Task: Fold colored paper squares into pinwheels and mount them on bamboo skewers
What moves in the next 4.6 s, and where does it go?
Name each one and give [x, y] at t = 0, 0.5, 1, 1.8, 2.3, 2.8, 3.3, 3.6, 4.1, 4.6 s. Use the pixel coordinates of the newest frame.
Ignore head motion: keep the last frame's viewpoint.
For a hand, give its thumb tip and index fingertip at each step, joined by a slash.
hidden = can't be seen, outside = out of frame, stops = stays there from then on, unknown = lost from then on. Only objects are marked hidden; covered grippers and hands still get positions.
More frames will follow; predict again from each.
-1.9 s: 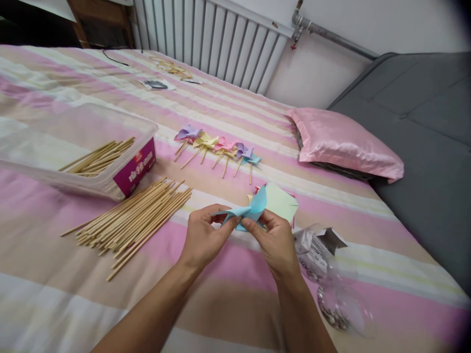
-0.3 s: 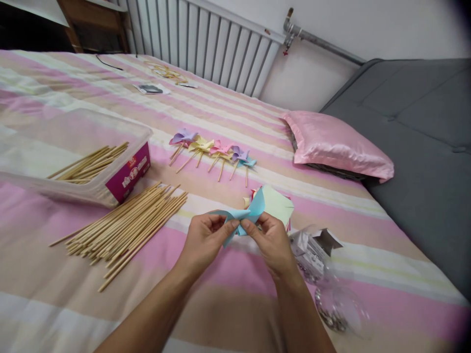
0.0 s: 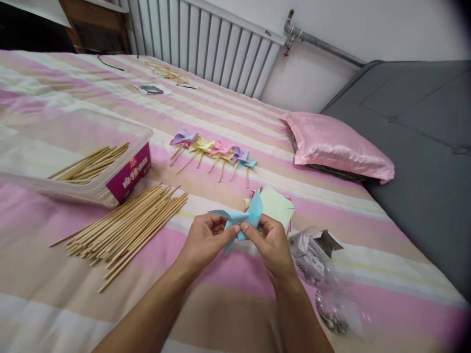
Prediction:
light blue paper pinwheel: [241, 220] [239, 222] [241, 221] [238, 222] [241, 218] [251, 211] [249, 214] [248, 214] stops
left hand: [248, 230]/[243, 228] [243, 227]/[243, 221] [242, 231]/[243, 228] [230, 220]/[234, 214] [231, 218]/[230, 210] [233, 222]/[232, 211] [241, 230]/[240, 219] [242, 229]/[237, 222] [239, 226]/[235, 222] [238, 226]/[236, 224]
right hand: [242, 223]/[238, 220] [241, 231]/[238, 224] [239, 227]/[240, 225] [236, 226]/[236, 225] [241, 220]/[241, 219] [251, 212]/[253, 213] [247, 216]/[250, 215] [245, 217]/[246, 217] [242, 216]/[241, 216] [242, 217]/[240, 215]

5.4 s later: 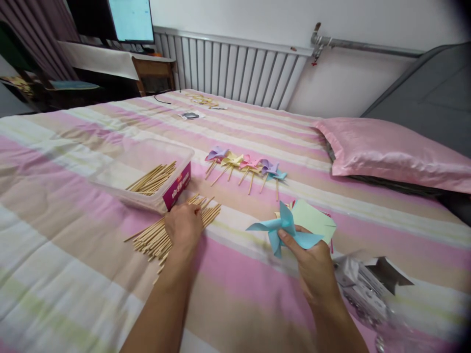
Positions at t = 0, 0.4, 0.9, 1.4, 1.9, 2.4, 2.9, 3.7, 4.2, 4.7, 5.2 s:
light blue paper pinwheel: [282, 228] [281, 230] [282, 232] [317, 237] [287, 265] [286, 254] [287, 257] [282, 258] [267, 272] [282, 275] [302, 254]
bamboo skewer: hidden hidden [230, 206] [243, 221] [260, 226] [277, 211] [275, 212] [269, 215] [250, 223] [243, 218] [263, 230]
bamboo skewer: hidden hidden hidden [223, 268] [223, 268] [231, 261] hidden hidden hidden hidden hidden
left hand: [199, 210]/[201, 210] [201, 211]/[200, 211] [228, 208]/[228, 211] [251, 222]/[253, 224] [264, 236]/[271, 240] [233, 255]/[225, 257] [200, 231]/[197, 227] [205, 222]/[198, 216] [249, 212]/[256, 206] [253, 214]/[258, 223] [267, 233]/[279, 226]
right hand: [280, 230]/[279, 228] [279, 231]/[278, 230] [279, 233]/[279, 235] [301, 238]/[302, 237] [281, 269]/[280, 261] [278, 254]/[279, 252] [278, 257]/[281, 255] [275, 259]/[276, 257] [259, 276]/[259, 272] [275, 277]/[277, 269] [301, 248]/[301, 245]

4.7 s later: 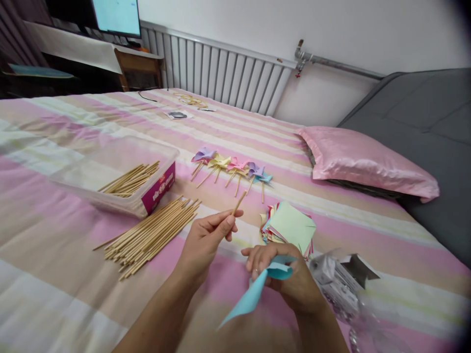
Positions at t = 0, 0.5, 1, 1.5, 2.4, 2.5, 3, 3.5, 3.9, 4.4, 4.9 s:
light blue paper pinwheel: [263, 279] [283, 256] [276, 252] [275, 254] [275, 256] [275, 256] [275, 255] [275, 256] [276, 258] [278, 259] [279, 261]
bamboo skewer: [227, 222] [247, 234] [253, 236] [255, 238] [258, 241] [257, 241] [258, 241] [259, 241] [259, 242] [261, 243] [262, 245]
left hand: [237, 218]/[242, 226] [251, 236]/[262, 229] [257, 241]/[262, 235] [252, 246]/[261, 237] [252, 249]/[263, 239] [254, 249]/[263, 240] [255, 249]/[265, 239] [255, 248]/[265, 240] [258, 250]/[265, 242] stops
right hand: [257, 282]/[259, 273] [282, 251]/[283, 248] [277, 248]/[283, 245] [277, 247]/[283, 249] [276, 251]/[281, 250] [276, 252]/[281, 251] [278, 250]/[284, 251] [277, 251]/[284, 251] [278, 253]/[284, 252] [282, 254]/[288, 253] [286, 257]/[287, 255]

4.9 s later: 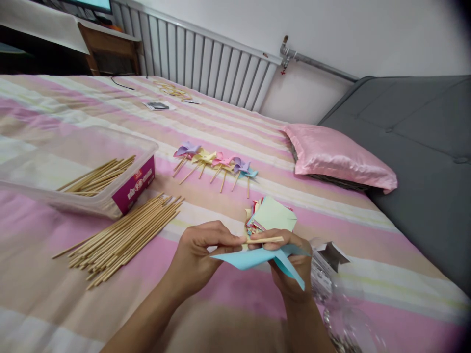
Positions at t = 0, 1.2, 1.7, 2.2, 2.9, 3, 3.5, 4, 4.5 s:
light blue paper pinwheel: [260, 258] [266, 258] [264, 225] [254, 212] [246, 200] [247, 199] [263, 201] [263, 196] [270, 204]
bamboo skewer: [244, 242] [249, 246] [244, 239] [238, 232] [226, 236] [226, 235] [239, 232] [243, 234] [245, 239]
left hand: [241, 249]/[249, 241] [247, 252]/[253, 247] [252, 244]/[251, 242] [244, 234]/[244, 240] [232, 235]/[239, 235] [232, 236]/[240, 235] [243, 238]/[247, 237] [250, 244]/[248, 254] [251, 249]/[249, 260]
right hand: [266, 253]/[268, 251] [272, 249]/[274, 246] [261, 228]/[267, 225] [294, 212]/[284, 206] [266, 218]/[257, 219] [270, 217]/[262, 213] [273, 216]/[270, 212] [270, 216]/[266, 213] [312, 212]/[313, 195]

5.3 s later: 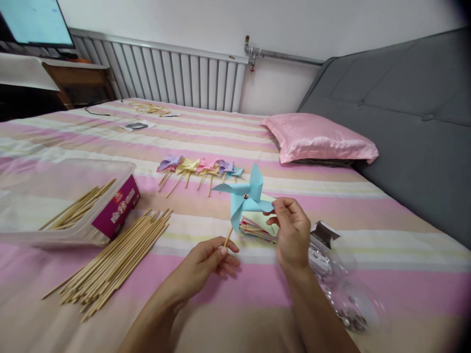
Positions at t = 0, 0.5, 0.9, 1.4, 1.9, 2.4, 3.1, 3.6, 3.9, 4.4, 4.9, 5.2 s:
light blue paper pinwheel: [246, 196] [256, 208] [254, 203] [258, 205] [260, 207] [261, 208] [237, 186] [240, 189] [244, 192] [254, 201] [251, 197] [245, 191]
bamboo skewer: [228, 237] [233, 246] [233, 240] [236, 242] [238, 245] [238, 245] [227, 228] [228, 232] [230, 232] [236, 239] [233, 236] [230, 233]
left hand: [233, 245]/[237, 253] [237, 253]/[240, 263] [236, 249]/[239, 259] [238, 252]/[241, 262] [239, 255]/[244, 266] [239, 256]/[244, 266] [233, 241]/[238, 245] [234, 242]/[239, 247] [236, 244]/[240, 251] [239, 251]/[242, 260] [236, 247]/[241, 255] [234, 244]/[239, 250]
right hand: [278, 201]/[274, 205] [295, 200]/[281, 185] [298, 200]/[270, 200] [264, 206]/[263, 199] [261, 207]/[261, 207] [261, 209]/[261, 210] [261, 212]/[246, 201] [257, 209]/[255, 210] [271, 201]/[267, 194] [292, 200]/[280, 187] [288, 200]/[272, 191] [284, 201]/[267, 192]

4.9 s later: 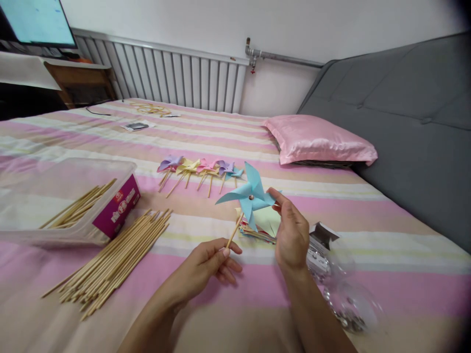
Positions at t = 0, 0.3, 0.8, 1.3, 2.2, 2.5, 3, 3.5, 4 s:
light blue paper pinwheel: [251, 197] [245, 192] [237, 187] [246, 195] [248, 196] [243, 192] [238, 188] [260, 208] [261, 209]
bamboo skewer: [233, 236] [229, 233] [226, 229] [230, 235] [231, 236] [228, 234] [226, 229] [238, 244] [238, 246]
left hand: [236, 247]/[240, 255] [234, 243]/[238, 250] [232, 241]/[237, 246] [235, 247]/[239, 254] [234, 248]/[238, 256] [234, 245]/[238, 251] [232, 241]/[237, 246] [239, 256]/[244, 269] [240, 258]/[244, 271]
right hand: [287, 201]/[271, 191] [283, 202]/[267, 193] [272, 205]/[256, 199] [287, 202]/[275, 186] [286, 203]/[263, 191] [276, 204]/[255, 192] [268, 204]/[261, 189] [267, 206]/[262, 202] [263, 208]/[260, 206]

